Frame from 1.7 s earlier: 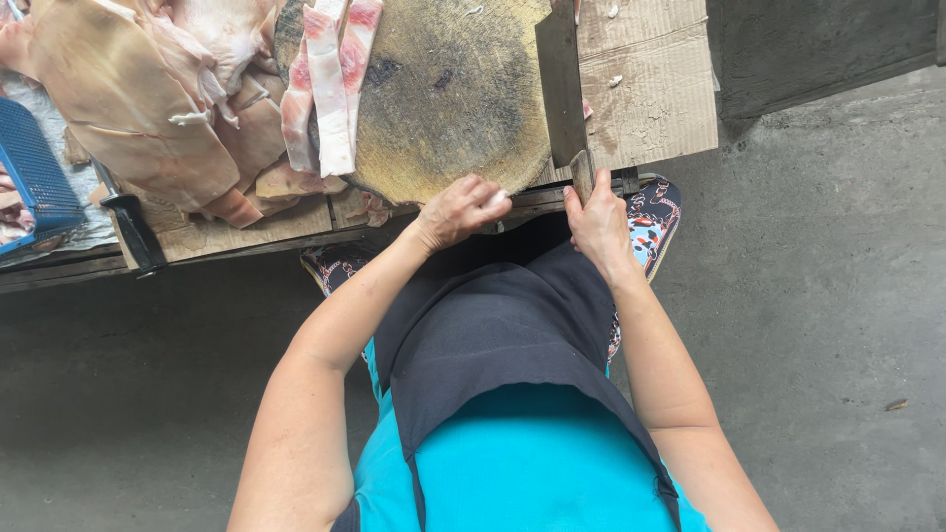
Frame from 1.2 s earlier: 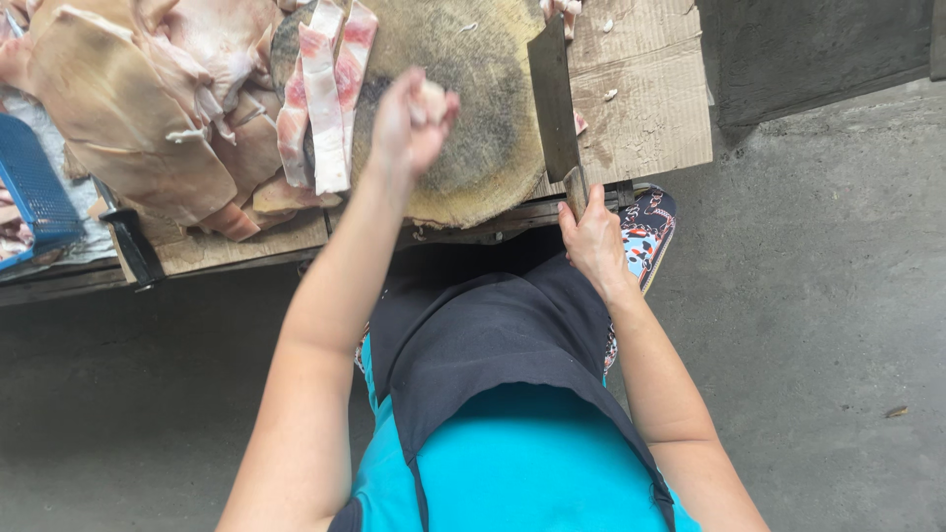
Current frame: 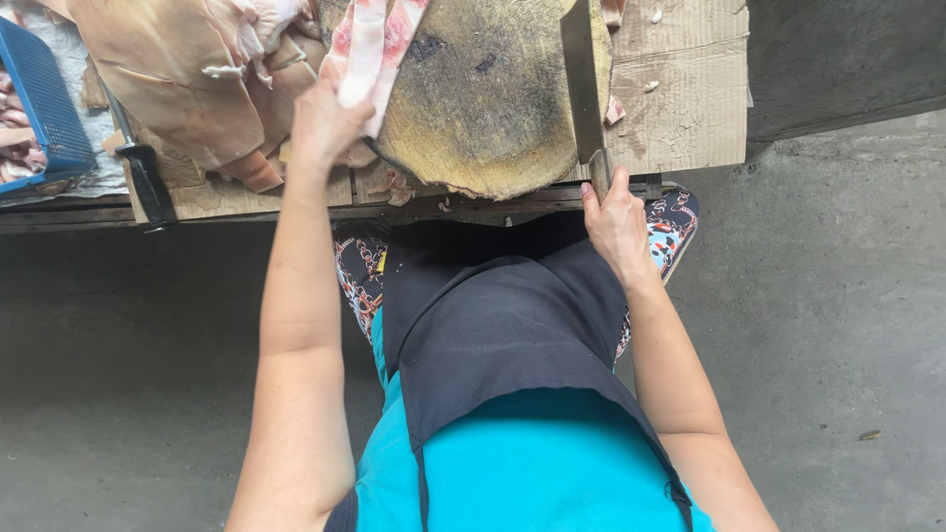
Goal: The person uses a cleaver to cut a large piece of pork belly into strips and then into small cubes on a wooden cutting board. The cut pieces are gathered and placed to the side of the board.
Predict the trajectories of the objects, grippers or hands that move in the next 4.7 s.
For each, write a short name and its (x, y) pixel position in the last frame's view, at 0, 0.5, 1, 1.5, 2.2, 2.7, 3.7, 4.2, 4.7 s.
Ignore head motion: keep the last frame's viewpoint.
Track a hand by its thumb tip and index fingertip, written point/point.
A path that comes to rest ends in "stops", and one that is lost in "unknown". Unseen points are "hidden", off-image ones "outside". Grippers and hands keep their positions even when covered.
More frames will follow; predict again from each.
steel cleaver: (585, 96) (595, 94) (591, 90) (562, 99) (567, 90) (535, 109) (526, 92) (568, 77) (575, 74)
mostly white pork strip: (362, 56) (455, 36) (490, 136) (484, 146) (482, 144) (481, 149) (492, 143) stops
left hand: (371, 100)/(345, 82) (442, 25)/(452, 33) (440, 148)/(432, 138) (439, 155)/(434, 144) (449, 153)/(442, 144) (452, 158)/(446, 148) (469, 149)/(461, 137) (472, 144)/(465, 134) (477, 140)/(471, 130)
right hand: (586, 178)/(611, 172) (590, 176)/(612, 177) (596, 159)/(614, 147) (576, 173)/(593, 170) (578, 164)/(594, 158) (555, 178)/(574, 178) (535, 175)/(559, 168) (556, 162)/(574, 155) (565, 164)/(583, 159)

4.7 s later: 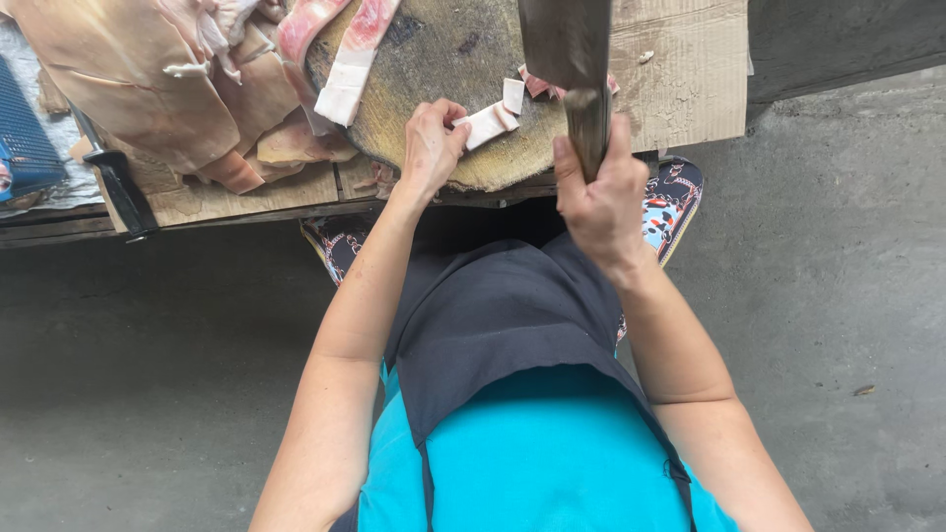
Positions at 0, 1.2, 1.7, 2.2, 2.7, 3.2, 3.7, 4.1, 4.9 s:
steel cleaver: (569, 53) (554, 71) (520, 124) (563, 81) (565, 78) (508, 82) (539, 65) (579, 50) (488, 94)
pink and white pork strip: (356, 53) (356, 53) (380, 28) (424, 32) (472, 128) (454, 136) stops
heap of pork cubes: (529, 86) (500, 90) (521, 56) stops
left hand: (467, 125)/(460, 114) (479, 126)/(470, 107) (373, 56)/(349, 22) (426, 1)/(421, 1) (429, 136)/(422, 137) (415, 146)/(411, 143) (427, 140)/(420, 137) (436, 136)/(429, 133) (451, 130)/(441, 126)
right hand: (561, 152)/(580, 144) (556, 147)/(563, 152) (557, 212)/(573, 202) (572, 168)/(595, 166) (570, 162)/(588, 167) (532, 163)/(557, 156) (537, 159)/(560, 153) (572, 145)/(588, 146) (516, 173)/(542, 165)

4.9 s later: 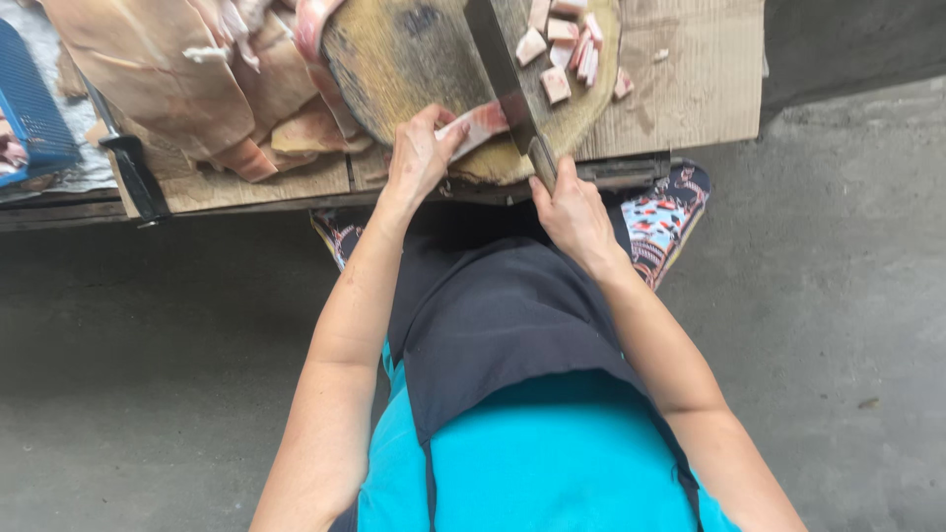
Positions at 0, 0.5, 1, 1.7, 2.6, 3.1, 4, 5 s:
steel cleaver: (504, 86) (494, 79) (536, 59) (489, 89) (529, 60) (495, 70) (504, 61) (598, 21)
curved pink pork strip: (310, 38) (310, 38) (310, 38) (310, 38) (310, 38) (310, 38) (310, 38) (285, 58)
left hand: (464, 123)/(453, 119) (462, 116)/(442, 114) (461, 123)/(449, 113) (463, 114)/(453, 104) (467, 109)/(462, 95) (483, 122)/(468, 96) (309, 80)/(284, 47) (254, 8)/(281, 1)
right hand: (530, 166)/(556, 159) (525, 169)/(551, 160) (537, 156)/(562, 141) (520, 168)/(542, 160) (544, 160)/(566, 150) (526, 146)/(540, 148) (534, 155)/(554, 153) (604, 73)/(604, 84)

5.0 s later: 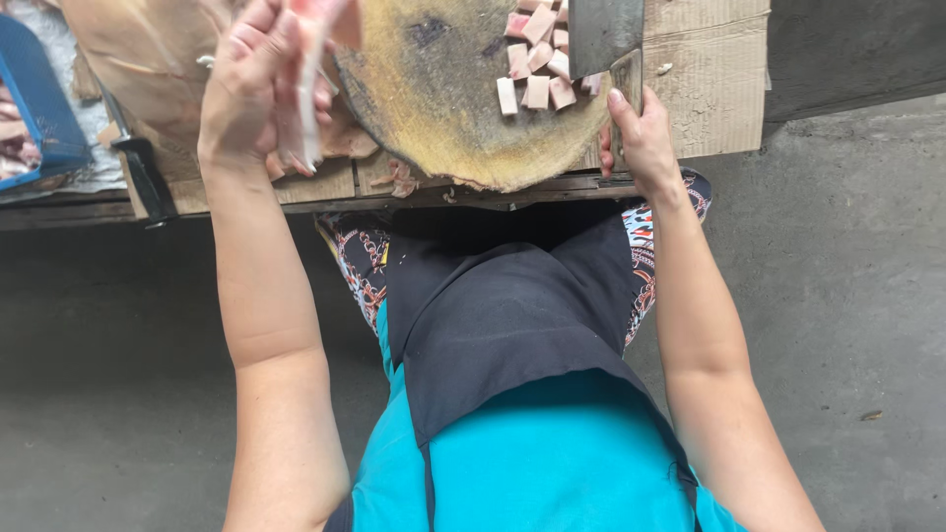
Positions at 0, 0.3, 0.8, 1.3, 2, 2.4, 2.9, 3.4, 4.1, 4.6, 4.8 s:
steel cleaver: (608, 41) (607, 79) (564, 77) (585, 62) (601, 60) (511, 88) (512, 70) (528, 92) outside (547, 75) (547, 79)
curved pink pork strip: (310, 66) (446, 118) (451, 148) (463, 140) (469, 125) (457, 131) (462, 110) (459, 108) (459, 110) (460, 107) (470, 111)
heap of pork cubes: (540, 59) (540, 59) (540, 59) (540, 59) (540, 59) (540, 59) (540, 59) (594, 30) outside (645, 24) (645, 24)
left hand: (284, 18)/(309, 13) (427, 127)/(428, 127) (422, 158)/(411, 159) (441, 146)/(432, 146) (452, 129)/(444, 122) (438, 134)/(437, 121) (481, 116)/(472, 85) (478, 118)/(468, 87) (482, 116)/(473, 88) (496, 102)/(494, 72) (439, 81)/(423, 49)
right hand: (612, 91)/(612, 101) (605, 168)/(609, 177) (554, 176)/(574, 173) (584, 139)/(605, 141) (579, 143)/(596, 145) (546, 171)/(565, 166) (538, 165)/(562, 151) (560, 185)/(583, 171) (669, 36)/(691, 37) (566, 173)/(588, 156) (567, 166)/(592, 159)

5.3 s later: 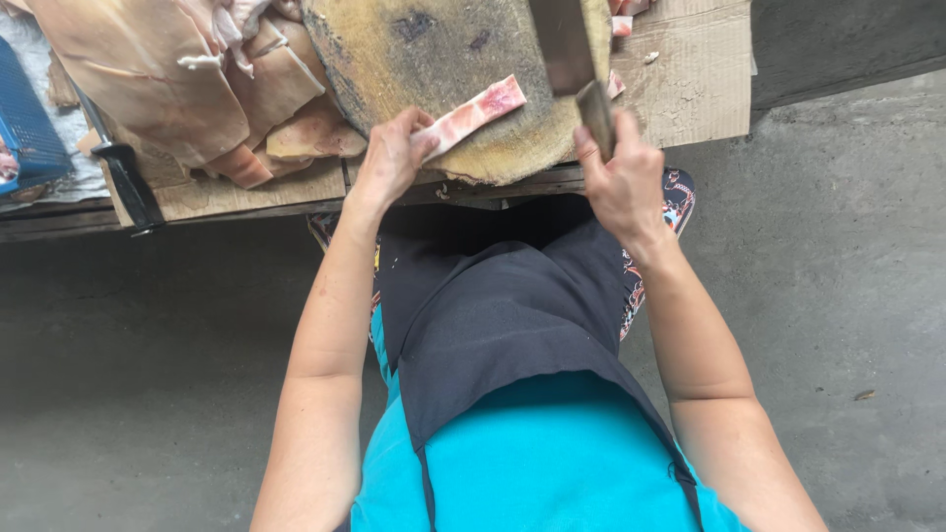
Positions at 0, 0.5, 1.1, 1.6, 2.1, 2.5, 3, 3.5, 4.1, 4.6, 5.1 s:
steel cleaver: (568, 56) (535, 75) (534, 71) (507, 82) (484, 89) (527, 77) (545, 67) (589, 68) (628, 51) (618, 58) (576, 35)
curved pink pork strip: (467, 118) (459, 127) (461, 124) (464, 126) (466, 120) (476, 121) (467, 122) (533, 45) hidden hidden hidden
left hand: (435, 140)/(429, 125) (431, 137)/(428, 124) (437, 129)/(435, 118) (447, 122)/(442, 112) (457, 118)/(450, 110) (461, 122)/(453, 110) (473, 131)/(460, 105) (531, 59)/outside (519, 7)/outside outside (390, 95)/(381, 78)
right hand: (580, 127)/(598, 124) (557, 147)/(573, 147) (557, 143)/(572, 137) (540, 153)/(560, 143) (522, 168)/(541, 163) (527, 163)/(546, 151) (557, 133)/(560, 137) (587, 147)/(610, 144) (604, 145)/(615, 154) (596, 151)/(614, 152) (578, 130)/(595, 139)

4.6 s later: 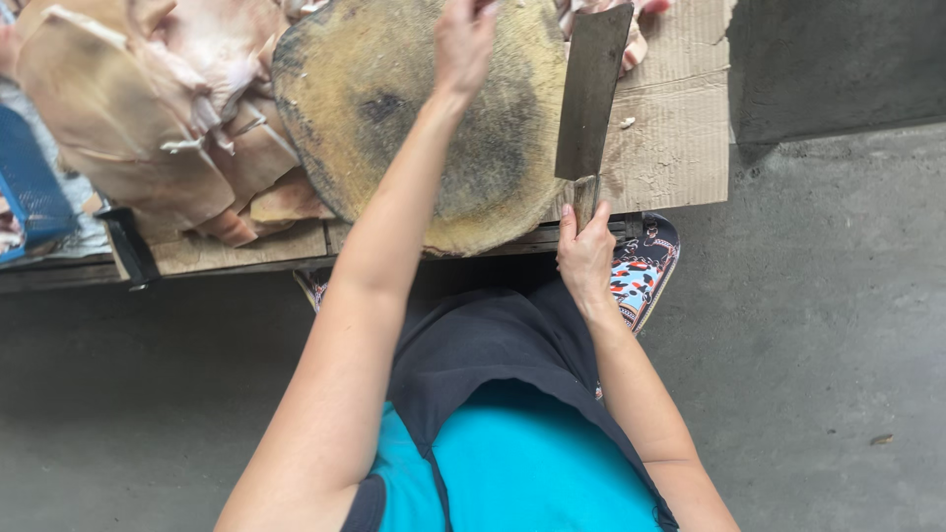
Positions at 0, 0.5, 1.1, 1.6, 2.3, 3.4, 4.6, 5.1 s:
steel cleaver: (588, 109) (539, 93) (500, 105) (512, 105) (519, 111) (370, 142) (396, 109) (390, 140)
large pork belly slab: (118, 130) (118, 130) (118, 130) (182, 130) (320, 149) (416, 125) (411, 129) (443, 112)
short white pork strip: hidden hidden hidden hidden hidden (387, 151) (366, 162) (356, 160)
left hand: (491, 7)/(494, 10) (358, 151)/(348, 136) (216, 111)/(148, 96) (155, 135)/(151, 128) (269, 126)/(265, 99) (351, 127)/(345, 120) (355, 159)/(346, 147) (339, 141)/(311, 109)
right hand: (566, 203)/(587, 202) (544, 186)/(564, 193) (521, 196)/(544, 184) (530, 195)/(554, 185) (532, 191)/(558, 180) (417, 213)/(438, 194) (427, 202)/(450, 186) (440, 216)/(458, 212)

